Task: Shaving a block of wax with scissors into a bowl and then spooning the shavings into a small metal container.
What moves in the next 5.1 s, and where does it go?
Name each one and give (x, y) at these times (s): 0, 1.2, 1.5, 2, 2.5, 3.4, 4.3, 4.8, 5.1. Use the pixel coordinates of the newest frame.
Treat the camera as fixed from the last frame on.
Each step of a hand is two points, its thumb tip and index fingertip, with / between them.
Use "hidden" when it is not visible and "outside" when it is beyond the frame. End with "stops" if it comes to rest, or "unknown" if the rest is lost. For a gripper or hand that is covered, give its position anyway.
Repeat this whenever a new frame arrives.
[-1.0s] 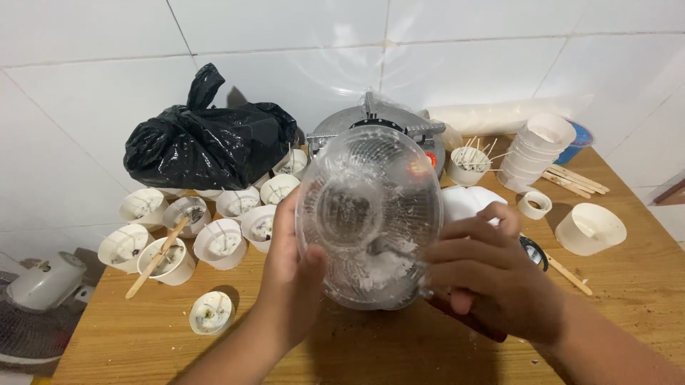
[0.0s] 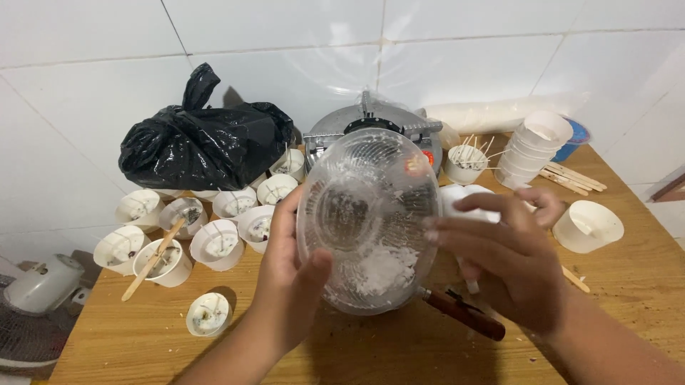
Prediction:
clear ribbed plastic bowl: (368, 220) (382, 238) (385, 241) (394, 251) (398, 256) (381, 238) (373, 226) (372, 223) (368, 218)
white wax shavings: (383, 269) (397, 290) (403, 294) (411, 306) (417, 310) (401, 287) (389, 265) (393, 262) (390, 259)
left hand: (333, 257)/(322, 182) (332, 259)/(335, 190) (324, 249)/(340, 190) (320, 254)/(350, 195) (324, 261)/(354, 196) (314, 241)/(337, 184) (355, 257)/(332, 184) (346, 250)/(328, 179) (338, 243)/(321, 177)
right hand: (463, 259)/(436, 241) (469, 218)/(446, 201) (459, 227)/(427, 219) (462, 238)/(423, 223) (450, 253)/(411, 227) (449, 252)/(412, 248) (448, 256)/(422, 253) (457, 238)/(426, 223) (451, 247)/(419, 233)

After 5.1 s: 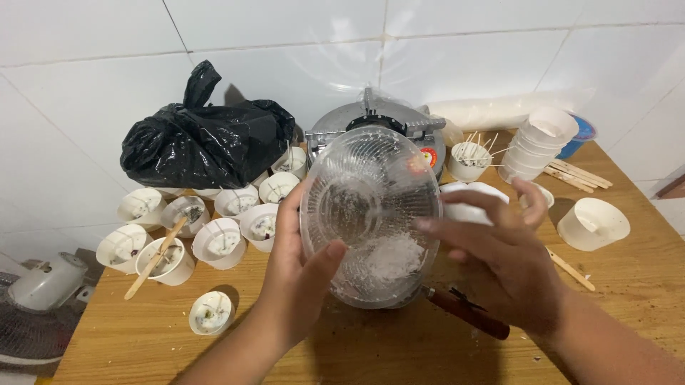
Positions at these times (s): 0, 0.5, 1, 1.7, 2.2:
clear ribbed plastic bowl: (370, 216) (355, 206) (359, 211) (318, 188) (321, 190)
metal spoon: hidden (428, 229) (430, 245) (438, 242) (427, 264)
white wax shavings: (393, 258) (377, 247) (370, 262) (390, 266) (386, 281)
left hand: (340, 242)/(323, 175) (334, 242)/(305, 173) (338, 245)/(308, 183) (315, 227)/(263, 168) (312, 228)/(265, 170)
right hand: (454, 245)/(421, 231) (456, 225)/(428, 235) (442, 228)/(421, 243) (479, 211)/(445, 241) (472, 295)/(433, 273)

